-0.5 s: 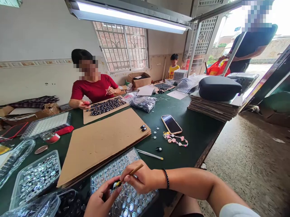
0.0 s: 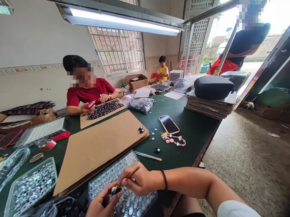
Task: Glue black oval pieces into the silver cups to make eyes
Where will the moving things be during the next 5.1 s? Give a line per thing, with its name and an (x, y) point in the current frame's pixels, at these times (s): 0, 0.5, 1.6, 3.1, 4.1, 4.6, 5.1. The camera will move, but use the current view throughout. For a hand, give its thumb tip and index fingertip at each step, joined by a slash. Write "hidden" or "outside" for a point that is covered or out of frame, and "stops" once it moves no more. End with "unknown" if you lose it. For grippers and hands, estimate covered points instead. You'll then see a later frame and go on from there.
wooden pick-up stick with yellow tip: (128, 177) (128, 177) (130, 179) (129, 190) (122, 177) (125, 158) (125, 157)
black oval piece: (115, 190) (116, 191) (117, 193) (114, 196) (115, 199) (117, 169) (118, 168)
black oval piece: hidden hidden hidden hidden hidden (97, 213) (103, 203)
left hand: (121, 191)/(118, 184) (123, 190)/(120, 185) (121, 196)/(121, 187) (120, 197)/(120, 187) (123, 197)/(123, 188) (106, 198)/(103, 187) (109, 211)/(103, 189)
right hand: (123, 183)/(119, 185) (123, 184)/(120, 186) (123, 186)/(120, 192) (121, 196)/(120, 200) (117, 197)/(115, 193) (120, 169)/(118, 167) (120, 168)/(118, 166)

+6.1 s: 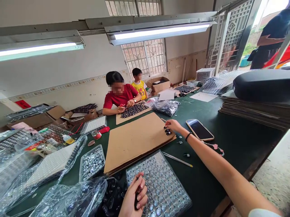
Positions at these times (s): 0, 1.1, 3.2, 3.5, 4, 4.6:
wooden pick-up stick with yellow tip: (166, 122) (167, 125) (162, 154) (157, 169) (158, 171) (162, 163)
black oval piece: (136, 199) (137, 198) hidden hidden (141, 179) (144, 175)
right hand: (164, 124)/(166, 126) (166, 129)/(168, 130) (159, 155)/(157, 160) (153, 171)/(153, 174) (155, 172)/(153, 176) (157, 163)/(155, 169)

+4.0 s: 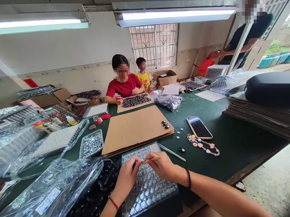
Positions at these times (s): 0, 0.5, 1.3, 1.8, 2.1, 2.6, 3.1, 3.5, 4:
wooden pick-up stick with yellow tip: (151, 159) (156, 153) (156, 151) (159, 155) (155, 163) (156, 165) (155, 168) (153, 145) (150, 153)
black oval piece: (135, 165) (137, 162) (134, 166) (133, 170) (138, 168) stops
left hand: (141, 160)/(141, 166) (144, 160)/(145, 158) (144, 160)/(145, 159) (146, 164)/(145, 166) (148, 168)/(147, 164) (148, 168)/(148, 161) stops
right hand: (148, 160)/(146, 163) (151, 152)/(149, 158) (153, 150)/(150, 154) (153, 156)/(151, 158) (150, 165)/(147, 167) (150, 166)/(148, 168) (148, 169)/(147, 172) (150, 150)/(153, 156) (144, 163)/(145, 161)

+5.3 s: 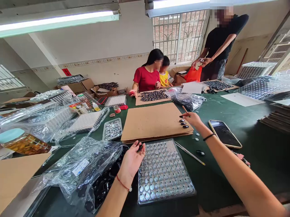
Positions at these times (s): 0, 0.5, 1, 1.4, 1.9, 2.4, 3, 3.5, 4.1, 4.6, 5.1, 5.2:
wooden pick-up stick with yellow tip: (186, 112) (183, 114) (185, 110) (186, 113) (174, 140) (173, 138) (172, 149) (176, 145) (181, 142) (172, 151) (168, 149) (170, 149)
black oval piece: (140, 148) (144, 142) (146, 145) (147, 148) (146, 146) (150, 153) (154, 156) (153, 156) hidden hidden (151, 152) (152, 152)
left hand: (138, 146)/(137, 142) (143, 145)/(144, 140) (148, 146)/(147, 142) (147, 145)/(147, 144) (146, 143)/(147, 144) (153, 146)/(152, 152) (161, 153)/(162, 154) (162, 153)/(161, 149) (133, 138)/(131, 132) (159, 155)/(159, 152) (159, 150)/(158, 153) (160, 150)/(157, 154)
right hand: (185, 118)/(183, 117) (184, 118)/(182, 118) (183, 114)/(183, 115) (183, 115)/(180, 118) (169, 140)/(170, 145) (168, 139)/(169, 143) (165, 150)/(166, 154) (170, 144)/(170, 149) (173, 142)/(173, 146) (166, 151)/(166, 155) (164, 149)/(165, 152) (165, 149)/(165, 151)

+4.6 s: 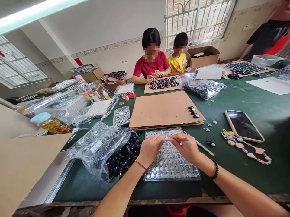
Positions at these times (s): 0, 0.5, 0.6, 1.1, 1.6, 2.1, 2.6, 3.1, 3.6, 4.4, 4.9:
wooden pick-up stick with yellow tip: (177, 139) (173, 137) (175, 137) (176, 138) (185, 131) (180, 141) (179, 143) (178, 144) (177, 149) (186, 135) (176, 136)
black oval piece: hidden (156, 139) (157, 138) (160, 145) (156, 141) (161, 141) stops
left hand: (163, 141)/(164, 139) (164, 137)/(163, 140) (164, 137)/(162, 140) (165, 139)/(161, 146) (166, 141)/(163, 143) (169, 145)/(167, 140) (169, 145)/(168, 140) (169, 145)/(168, 140) (168, 144)/(168, 140) (167, 142)/(167, 141) (169, 144)/(169, 138)
right hand: (171, 139)/(171, 142) (169, 137)/(170, 139) (170, 137)/(170, 139) (173, 137)/(172, 142) (179, 128)/(177, 134) (175, 140)/(171, 143) (173, 142)/(171, 145) (173, 143)/(171, 146) (171, 146)/(170, 150) (182, 127)/(184, 139) (169, 137)/(169, 142)

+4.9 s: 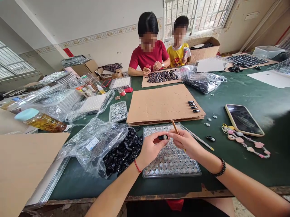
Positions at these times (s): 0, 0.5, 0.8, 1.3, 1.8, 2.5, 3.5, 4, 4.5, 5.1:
wooden pick-up stick with yellow tip: (177, 132) (175, 136) (175, 135) (177, 136) (177, 139) (196, 135) (186, 141) (184, 143) (182, 143) (174, 129)
right hand: (169, 133)/(169, 138) (170, 138)/(168, 138) (169, 137)/(168, 138) (170, 138)/(169, 140) (170, 139)/(168, 141) (193, 132)/(181, 136) (175, 140)/(172, 142) (173, 141)/(170, 143) (172, 140)/(170, 145) (168, 136)/(167, 133)

